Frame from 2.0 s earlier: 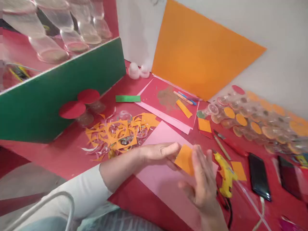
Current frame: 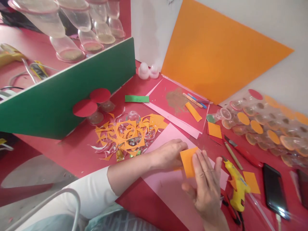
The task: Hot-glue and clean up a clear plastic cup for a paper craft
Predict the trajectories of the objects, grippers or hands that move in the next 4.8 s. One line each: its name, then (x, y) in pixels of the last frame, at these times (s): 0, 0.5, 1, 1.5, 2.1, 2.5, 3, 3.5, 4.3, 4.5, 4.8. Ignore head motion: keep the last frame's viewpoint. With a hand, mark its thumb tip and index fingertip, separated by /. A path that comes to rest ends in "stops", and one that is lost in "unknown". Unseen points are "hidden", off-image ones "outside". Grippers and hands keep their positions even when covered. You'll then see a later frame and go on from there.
clear plastic cup with orange paper squares: (188, 162) (187, 162) (184, 162) (185, 163) (190, 165) (190, 163) (190, 157) (184, 152) (186, 156) (186, 154) (184, 152)
left hand: (186, 164)/(182, 158) (183, 165)/(184, 162) (183, 169)/(185, 162) (184, 175)/(185, 163) (187, 174)/(189, 168) (185, 170)/(188, 165) (186, 162)/(189, 155) (184, 159)/(187, 154) (180, 157)/(179, 160) (182, 159)/(182, 159) (183, 159)/(185, 156)
right hand: (182, 184)/(197, 155) (176, 179)/(187, 154) (177, 185)/(192, 159) (180, 189)/(189, 162) (192, 188)/(203, 166) (190, 187)/(203, 163) (198, 178)/(210, 152) (179, 172)/(180, 150) (188, 180)/(183, 158) (190, 179)/(185, 158) (190, 182)/(184, 157)

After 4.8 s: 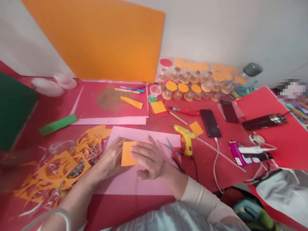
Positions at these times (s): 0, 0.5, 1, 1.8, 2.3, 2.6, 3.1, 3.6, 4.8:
clear plastic cup with orange paper squares: (128, 154) (135, 154) stops
yellow hot glue gun with glue stick: (186, 137) (186, 137) (187, 137) (182, 157) (174, 164) (175, 166) stops
right hand: (134, 179)/(127, 160) (183, 149)/(186, 139) (185, 146)/(193, 145) (180, 179)/(189, 186) (221, 206)/(218, 184) (219, 201)/(223, 209) (220, 206)/(221, 208) (226, 201)/(224, 200) (218, 197)/(219, 200)

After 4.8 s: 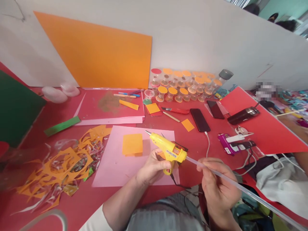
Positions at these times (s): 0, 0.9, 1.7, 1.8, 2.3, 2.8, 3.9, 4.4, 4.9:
yellow hot glue gun with glue stick: (169, 150) (171, 152) (166, 152) (167, 153) (163, 154) (167, 153) (163, 148) (175, 136) (186, 129)
left hand: (173, 165)/(175, 157) (174, 169)/(176, 160) (170, 168)/(176, 157) (170, 169)/(176, 158) (168, 168)/(175, 158) (170, 167)/(176, 159) (171, 162)/(174, 154) (170, 158)/(172, 141) (177, 162)/(176, 153)
right hand: (203, 167)/(203, 166) (202, 172)/(202, 173) (199, 171)/(197, 170) (198, 170)/(197, 170) (196, 170)/(196, 169) (196, 168)/(195, 169) (176, 163)/(178, 157) (175, 151)/(173, 154) (187, 136)/(187, 141)

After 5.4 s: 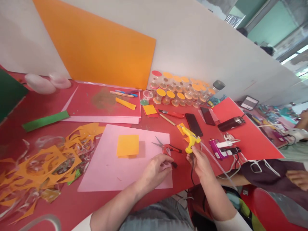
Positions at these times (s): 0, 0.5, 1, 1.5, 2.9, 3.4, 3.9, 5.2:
wooden-handled craft tool: (167, 119) (167, 119) (167, 119) (167, 119) hidden (154, 160) (153, 163) (160, 161)
green paper strip: (46, 121) (46, 121) (46, 121) (46, 121) (46, 121) (56, 122) (44, 126) (125, 174)
left hand: (168, 169)/(172, 162) (168, 167)/(173, 163) (168, 167)/(173, 164) (167, 164)/(174, 163) (66, 153)/(83, 148) (64, 133)/(68, 139) (10, 143)/(25, 136) (122, 184)/(118, 171)
right hand: (190, 144)/(189, 148) (188, 147)/(189, 151) (190, 144)/(189, 149) (185, 137)/(188, 143) unknown

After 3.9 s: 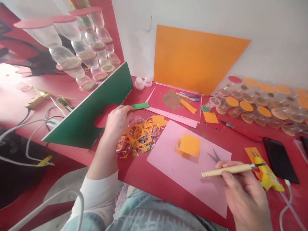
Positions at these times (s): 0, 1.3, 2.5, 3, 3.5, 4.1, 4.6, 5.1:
wooden-handled craft tool: (231, 170) (228, 174) (240, 189) (244, 191) (242, 184) (242, 188) (255, 183) (253, 187)
green paper strip: (139, 107) (188, 164) (212, 190) (211, 192) (208, 192) (210, 191) (221, 199) (213, 186)
left hand: (130, 112)/(133, 110) (185, 170)/(182, 158) (216, 179)/(212, 179) (219, 184)/(212, 184) (217, 185)/(213, 183) (216, 185)/(217, 182) (230, 195)/(226, 195) (223, 180)/(218, 178)
right hand: (223, 168)/(224, 166) (225, 173)/(226, 171) (235, 189)/(240, 191) (238, 189)/(244, 191) (239, 185)/(243, 184) (238, 187)/(245, 190) (249, 182)/(253, 183) (249, 186)/(252, 186)

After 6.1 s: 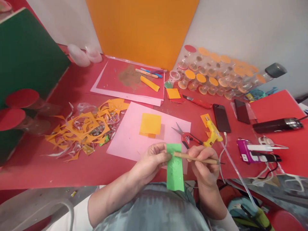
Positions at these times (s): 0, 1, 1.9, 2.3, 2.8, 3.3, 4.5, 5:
wooden-handled craft tool: (197, 158) (200, 156) (209, 152) (201, 152) (197, 154) (195, 157) (197, 153) (193, 157)
green paper strip: (175, 167) (177, 169) (176, 164) (179, 163) (181, 166) (172, 157) (155, 131) (167, 135)
left hand: (178, 157)/(177, 152) (182, 160)/(187, 152) (182, 159)/(180, 151) (182, 156)/(182, 147) (184, 159)/(180, 147) (181, 156)/(174, 148) (165, 148)/(159, 151) (180, 155)/(169, 151)
right hand: (195, 159)/(199, 161) (197, 156)/(202, 157) (209, 152)/(212, 151) (199, 152)/(203, 152) (194, 154)/(199, 154) (191, 156)/(195, 157) (197, 152)/(198, 152) (191, 156)/(193, 156)

